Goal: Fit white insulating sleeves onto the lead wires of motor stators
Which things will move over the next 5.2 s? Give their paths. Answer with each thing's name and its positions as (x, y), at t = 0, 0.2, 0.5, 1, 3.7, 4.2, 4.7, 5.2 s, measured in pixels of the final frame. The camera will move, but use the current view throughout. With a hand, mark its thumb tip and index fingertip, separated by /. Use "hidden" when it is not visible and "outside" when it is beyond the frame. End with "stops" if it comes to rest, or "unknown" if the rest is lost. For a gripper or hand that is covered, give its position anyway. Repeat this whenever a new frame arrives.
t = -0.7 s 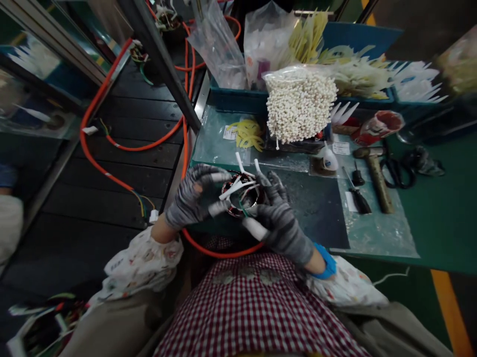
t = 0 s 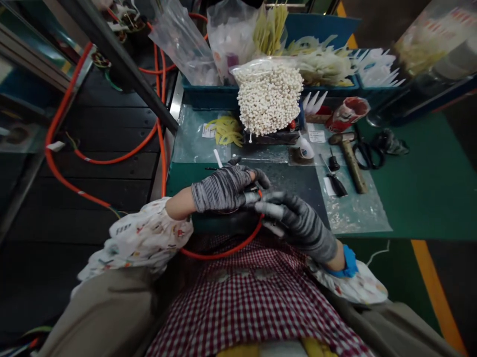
motor stator with orange cable: (240, 195) (238, 195) (237, 193) (239, 194) (225, 192) (223, 190) (231, 204) (232, 206)
left hand: (259, 195)/(265, 189) (257, 190)/(263, 178) (258, 191)/(259, 167) (244, 216)/(246, 203) (240, 216)/(239, 199) (197, 214)/(206, 209) (224, 219)/(228, 181) (225, 225)/(227, 184)
right hand: (267, 223)/(258, 211) (262, 220)/(257, 209) (263, 211)/(268, 203) (272, 171)/(264, 175) (273, 175)/(259, 179) (217, 204)/(216, 197) (223, 221)/(214, 213) (224, 225)/(217, 218)

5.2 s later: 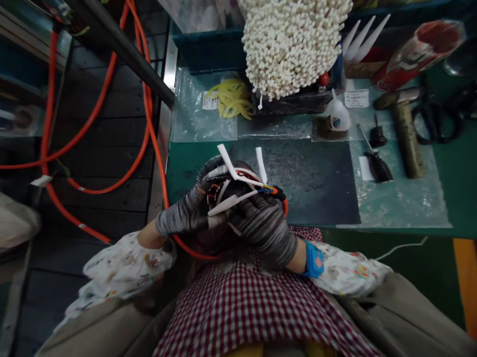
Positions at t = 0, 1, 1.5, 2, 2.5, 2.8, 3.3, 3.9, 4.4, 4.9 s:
motor stator with orange cable: (237, 193) (242, 194) (262, 190) (267, 186) (242, 171) (241, 168) (238, 169) (239, 169) (240, 169) (236, 168)
white cable tie: hidden hidden hidden hidden hidden hidden (268, 104) (265, 196) (257, 184) (251, 192)
left hand: (230, 214)/(230, 168) (254, 224)/(248, 180) (258, 207)/(261, 178) (262, 207)/(274, 172) (242, 182)/(229, 135) (247, 187)/(253, 182) (231, 192)/(244, 189) (251, 189)/(248, 185) (253, 191)/(254, 184) (254, 191)/(257, 181)
right hand: (229, 213)/(222, 205) (247, 204)/(252, 168) (270, 205)/(270, 192) (273, 203)/(263, 190) (252, 176)/(246, 175) (268, 150)/(262, 147) (304, 91)/(297, 93) (315, 183)/(313, 196) (252, 180)/(250, 170) (248, 183)/(244, 182)

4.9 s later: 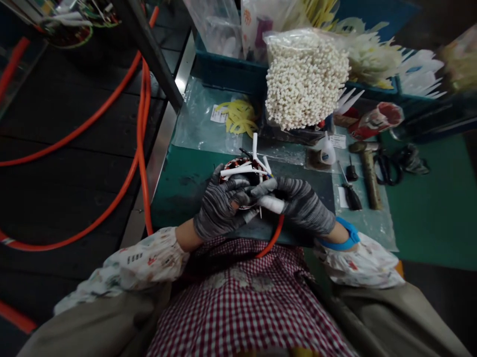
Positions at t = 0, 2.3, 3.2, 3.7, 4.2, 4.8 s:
motor stator with orange cable: (243, 183) (239, 192) (239, 187) stops
white cable tie: (260, 209) (262, 180) (263, 171) stops
white cable tie: hidden hidden (284, 227) (252, 227) (254, 228) (242, 218)
left hand: (255, 207)/(259, 198) (219, 206)/(234, 206) (239, 209)/(235, 204) (242, 215)/(236, 205) (243, 215)/(236, 206) (239, 215)/(236, 204)
right hand: (258, 200)/(253, 198) (254, 166)/(256, 143) (327, 195)/(326, 193) (283, 253)/(254, 249) (291, 255)/(258, 244) (241, 200)/(238, 190)

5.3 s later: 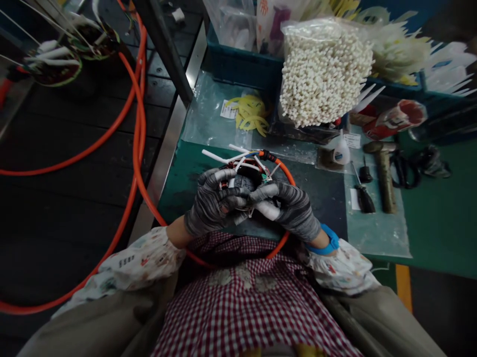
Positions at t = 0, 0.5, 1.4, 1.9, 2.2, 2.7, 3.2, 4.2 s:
motor stator with orange cable: (247, 181) (248, 182) (247, 182) (253, 201) (251, 207) (267, 204) (284, 191) (252, 183)
white cable tie: (274, 171) (273, 168) (272, 166) (288, 229) (285, 239) (304, 222) (315, 193) (271, 180)
white cable tie: (251, 211) (249, 204) (242, 212) (257, 253) (265, 259) (279, 252) (294, 234) (233, 217)
small white glue bottle: (341, 152) (341, 152) (356, 151) (269, 236) (275, 242) (299, 230) (310, 205) (344, 153)
left hand: (248, 213)/(244, 200) (248, 216)/(242, 201) (240, 174)/(239, 161) (247, 212)/(253, 188) (242, 237)/(257, 223) (270, 216)/(285, 197) (300, 175)/(286, 172) (236, 177)/(234, 161)
right hand: (253, 202)/(250, 201) (244, 228)/(242, 221) (344, 152)/(345, 153) (261, 240)/(256, 224) (264, 244)/(262, 232) (281, 230)/(285, 227) (297, 204)/(297, 198) (335, 167)/(372, 140)

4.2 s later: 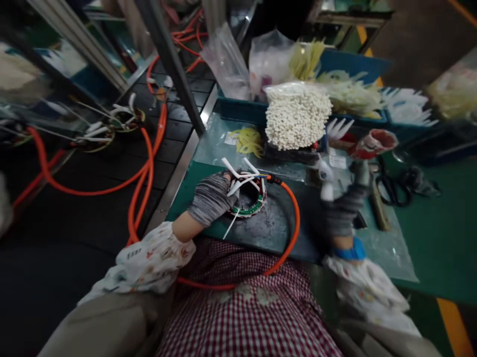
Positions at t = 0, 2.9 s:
motor stator with orange cable: (247, 194) (122, 128)
small white glue bottle: (324, 171) (337, 163)
left hand: (234, 189)/(233, 177) (219, 146)/(222, 143)
right hand: (318, 182)/(345, 159) (389, 206)/(369, 200)

